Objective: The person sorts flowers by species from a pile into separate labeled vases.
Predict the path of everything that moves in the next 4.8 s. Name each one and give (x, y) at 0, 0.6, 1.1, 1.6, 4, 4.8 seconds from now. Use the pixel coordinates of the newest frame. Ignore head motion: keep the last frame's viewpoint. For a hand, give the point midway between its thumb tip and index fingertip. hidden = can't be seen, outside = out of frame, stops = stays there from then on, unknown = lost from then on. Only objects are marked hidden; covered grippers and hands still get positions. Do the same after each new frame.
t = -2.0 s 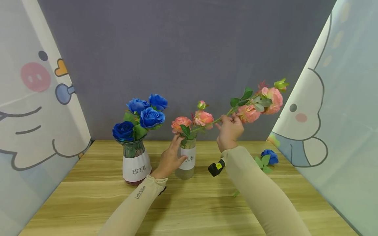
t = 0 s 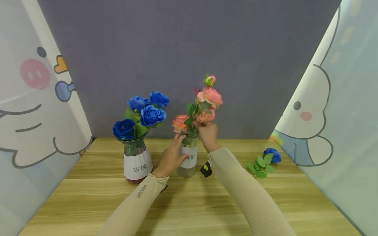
pink flower sprig: (204, 106) (204, 111) (201, 116) stops
left hand: (186, 147) (186, 147) (186, 147) (185, 147) (115, 143) (120, 142)
right hand: (194, 123) (195, 129) (193, 134) (201, 141) unknown

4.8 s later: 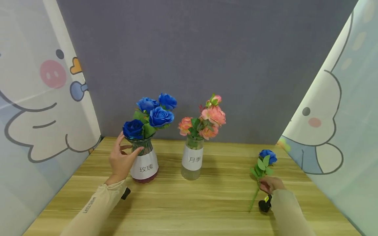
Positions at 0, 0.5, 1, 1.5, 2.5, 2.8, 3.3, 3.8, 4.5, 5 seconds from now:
blue rose with leafy stem: (263, 167) (267, 165) (279, 158) (290, 164) (247, 150) (237, 147) (210, 141) (205, 116) (204, 82) (185, 86)
left hand: (129, 142) (133, 147) stops
right hand: (263, 184) (264, 179) (268, 170) (272, 168) (229, 160) (219, 158) (188, 155) (182, 128) (182, 99) (166, 102)

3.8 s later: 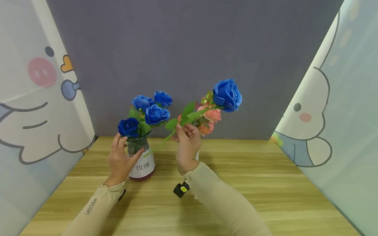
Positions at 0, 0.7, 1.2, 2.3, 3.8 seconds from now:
blue rose with leafy stem: (201, 113) (201, 79) (181, 83) (148, 92) (146, 105)
right hand: (179, 125) (178, 96) (163, 100) (142, 108) (139, 119)

